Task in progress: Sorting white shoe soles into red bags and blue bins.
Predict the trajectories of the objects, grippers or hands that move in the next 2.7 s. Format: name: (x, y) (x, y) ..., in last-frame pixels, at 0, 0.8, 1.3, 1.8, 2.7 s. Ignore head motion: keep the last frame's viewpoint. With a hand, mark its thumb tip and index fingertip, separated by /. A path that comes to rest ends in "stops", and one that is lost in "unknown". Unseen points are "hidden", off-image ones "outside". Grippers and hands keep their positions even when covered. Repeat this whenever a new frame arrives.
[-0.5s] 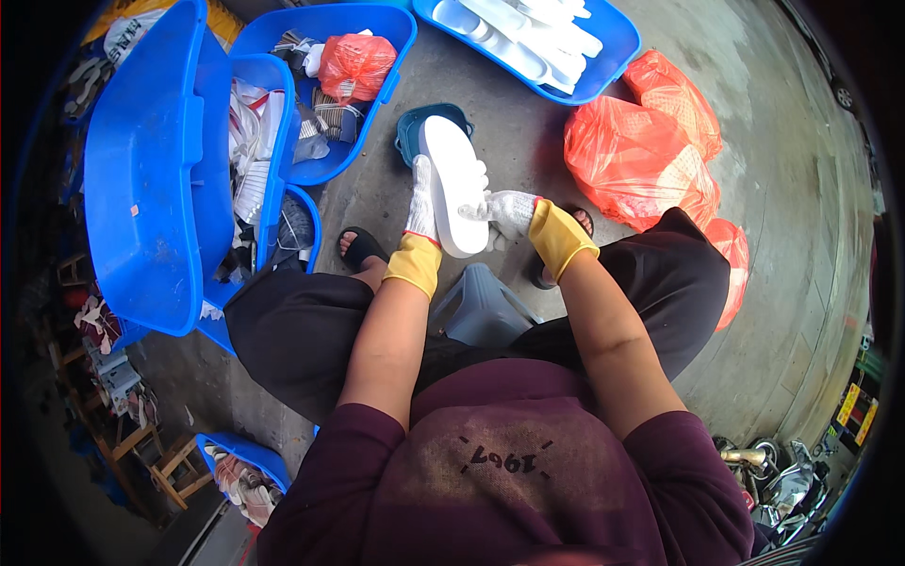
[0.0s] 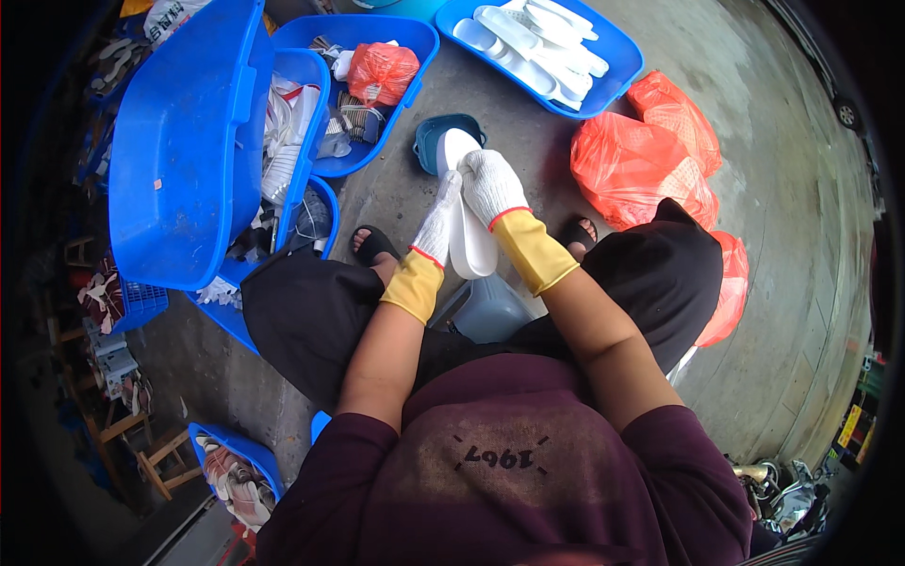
white shoe sole: (465, 207) (466, 199) (433, 182) (453, 190) (479, 203)
left hand: (438, 173)/(466, 176) (452, 176)/(471, 181) (415, 161)/(454, 162) (421, 159)/(462, 150) (442, 164)/(484, 167)
right hand: (460, 172)/(458, 174) (455, 129)/(451, 128) (466, 246)/(460, 247) (437, 142)/(439, 142) (460, 167)/(460, 166)

